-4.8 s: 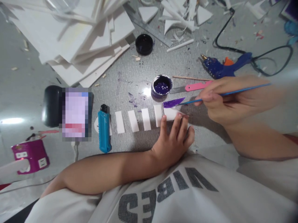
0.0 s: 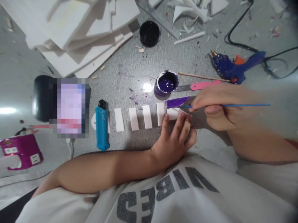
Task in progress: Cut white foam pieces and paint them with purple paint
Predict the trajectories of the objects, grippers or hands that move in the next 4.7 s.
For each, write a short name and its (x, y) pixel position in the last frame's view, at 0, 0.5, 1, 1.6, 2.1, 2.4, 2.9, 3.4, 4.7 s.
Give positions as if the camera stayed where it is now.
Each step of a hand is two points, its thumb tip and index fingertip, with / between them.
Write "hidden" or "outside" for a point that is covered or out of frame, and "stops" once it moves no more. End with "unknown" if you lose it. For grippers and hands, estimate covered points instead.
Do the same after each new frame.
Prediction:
thin blue paintbrush: (220, 106) (225, 105) (229, 100) (235, 99) (245, 92) (242, 100) (226, 105) (228, 100) (221, 102)
right hand: (203, 107)/(191, 112) (208, 109)/(192, 111) (210, 103)/(196, 108) (214, 100)/(201, 105) (223, 93)/(204, 102) (216, 103)/(196, 110) (204, 106)/(191, 112) (206, 103)/(194, 110) (203, 105)/(193, 110)

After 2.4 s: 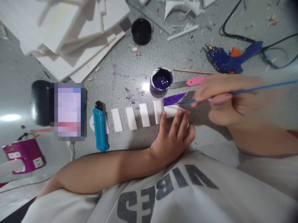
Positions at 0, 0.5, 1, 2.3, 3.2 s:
thin blue paintbrush: (236, 93) (220, 99) (222, 94) (215, 96) (214, 96)
right hand: (209, 98)/(192, 106) (199, 102)/(187, 108) (200, 99)/(190, 106) (197, 101)/(188, 106) (198, 100)/(188, 107)

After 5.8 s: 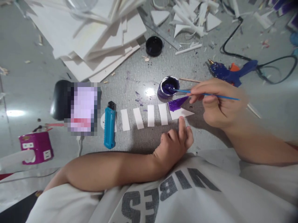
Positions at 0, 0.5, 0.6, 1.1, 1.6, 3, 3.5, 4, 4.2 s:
thin blue paintbrush: (205, 94) (234, 95) (241, 95) (220, 104) (214, 106) (219, 107) (217, 108) (215, 106) (221, 102)

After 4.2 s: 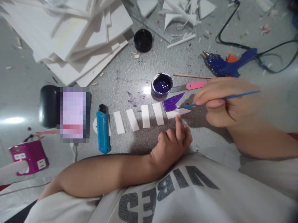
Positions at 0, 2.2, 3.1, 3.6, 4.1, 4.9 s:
thin blue paintbrush: (217, 99) hidden (212, 107) hidden hidden (216, 101)

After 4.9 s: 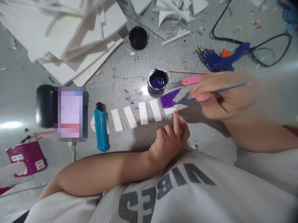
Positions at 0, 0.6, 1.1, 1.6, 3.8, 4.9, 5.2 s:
thin blue paintbrush: (211, 94) (218, 94) hidden hidden (212, 92) (214, 94) (209, 98)
right hand: (190, 96)/(186, 102) (197, 96)/(190, 101) unknown

